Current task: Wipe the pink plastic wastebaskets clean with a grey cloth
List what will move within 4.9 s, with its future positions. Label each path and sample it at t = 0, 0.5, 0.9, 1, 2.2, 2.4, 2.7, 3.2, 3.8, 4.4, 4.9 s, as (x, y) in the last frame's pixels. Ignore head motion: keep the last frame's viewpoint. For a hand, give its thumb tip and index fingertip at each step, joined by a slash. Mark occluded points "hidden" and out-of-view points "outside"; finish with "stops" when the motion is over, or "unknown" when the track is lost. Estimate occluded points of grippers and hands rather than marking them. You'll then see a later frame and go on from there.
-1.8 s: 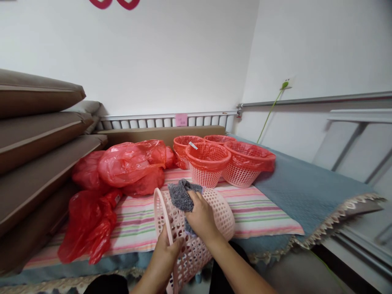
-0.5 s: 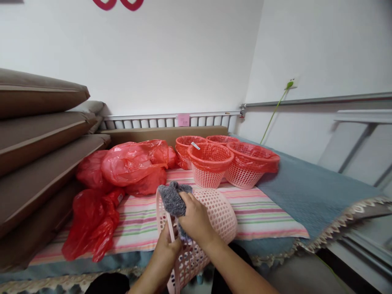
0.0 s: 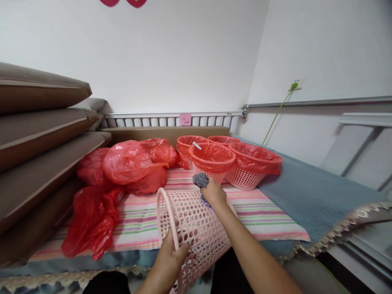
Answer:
grey cloth: (202, 183) (172, 198) (186, 188) (188, 186) (188, 187) (199, 184) (200, 184) (187, 194) (191, 187) (203, 184) (172, 196)
right hand: (205, 187)/(206, 180) (175, 210)/(171, 193) (189, 192)/(188, 184) (192, 190)/(191, 182) (193, 193)/(192, 183) (202, 189)/(202, 183) (203, 189)/(203, 182) (192, 204)/(190, 190) (195, 193)/(195, 183) (206, 189)/(208, 182) (177, 209)/(172, 192)

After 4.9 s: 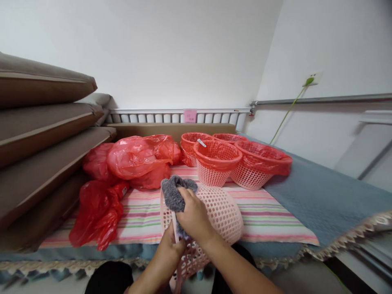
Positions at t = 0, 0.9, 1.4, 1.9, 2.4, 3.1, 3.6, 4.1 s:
pink perforated plastic wastebasket: (200, 227) (204, 234) (204, 235) (186, 209) (185, 219) (180, 223) (182, 222) (185, 222)
grey cloth: (175, 194) (178, 193) (221, 188) (207, 181) (172, 198) (198, 186) (161, 203) (205, 186)
left hand: (194, 236)/(187, 214) (194, 238)/(186, 214) (197, 245)/(184, 219) (190, 228)/(182, 203) (178, 227)/(175, 207) (184, 245)/(177, 227) unknown
right hand: (181, 206)/(175, 189) (185, 201)/(183, 187) (222, 192)/(222, 186) (209, 190)/(210, 178) (176, 218)/(171, 199) (201, 197)/(201, 187) (169, 222)/(165, 204) (208, 194)/(209, 183)

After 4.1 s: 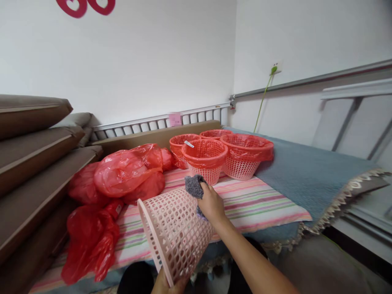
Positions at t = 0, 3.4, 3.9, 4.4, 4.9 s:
pink perforated plastic wastebasket: (178, 230) (182, 226) (178, 228) (178, 232) (184, 226)
grey cloth: (195, 188) (178, 197) (167, 205) (203, 187) (156, 213)
left hand: (191, 268)/(190, 244) (146, 230)/(129, 205) (168, 226)/(165, 213) (188, 242)/(178, 223) (191, 254)/(187, 252)
right hand: (199, 195)/(198, 184) (183, 208)/(181, 195) (174, 223)/(166, 207) (209, 192)/(209, 182) (162, 230)/(154, 215)

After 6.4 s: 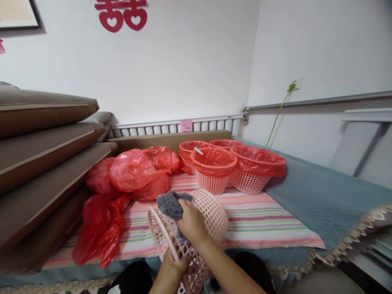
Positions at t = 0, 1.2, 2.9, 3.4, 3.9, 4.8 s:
pink perforated plastic wastebasket: (190, 233) (192, 234) (189, 232) (194, 234) (198, 236) (198, 234)
grey cloth: (172, 206) (169, 212) (174, 219) (170, 220) (177, 223) (170, 213)
left hand: (195, 253)/(188, 240) (184, 226)/(180, 214) (186, 227)/(187, 224) unknown
right hand: (183, 215)/(178, 204) (173, 214)/(174, 198) unknown

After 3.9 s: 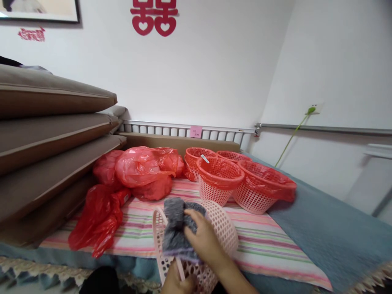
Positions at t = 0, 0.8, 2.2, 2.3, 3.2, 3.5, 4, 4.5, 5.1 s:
pink perforated plastic wastebasket: (197, 245) (197, 243) hidden hidden (197, 256) (200, 253) (202, 254) stops
grey cloth: (178, 227) (172, 216) (214, 205) (213, 205) (200, 209) (224, 205) (179, 218) (219, 206) (206, 210)
right hand: (191, 225)/(185, 210) (182, 232)/(175, 216) (223, 214)/(220, 206) (223, 214)/(220, 206) (207, 219)/(202, 208) (229, 210)/(229, 205) (187, 227)/(182, 215) (224, 213)/(222, 206) (210, 218)/(208, 209)

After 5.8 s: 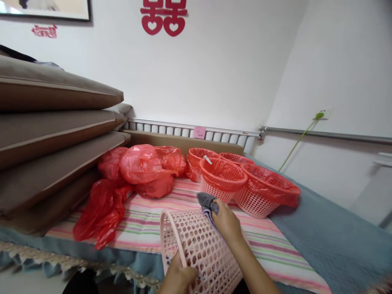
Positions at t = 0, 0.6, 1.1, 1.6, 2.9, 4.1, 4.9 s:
grey cloth: (208, 204) (212, 207) (181, 212) (221, 207) (226, 209) (215, 208) (202, 211)
left hand: (198, 270)/(198, 241) (199, 272)/(199, 244) (202, 272)/(200, 255) (202, 266)/(202, 238) (204, 262)/(198, 240) (202, 269)/(194, 242) (203, 268)/(199, 242)
right hand: (215, 211)/(212, 203) (218, 215)/(216, 207) (188, 224)/(183, 210) (228, 213)/(227, 207) (232, 217)/(232, 211) (221, 216)/(221, 209) (205, 220)/(205, 211)

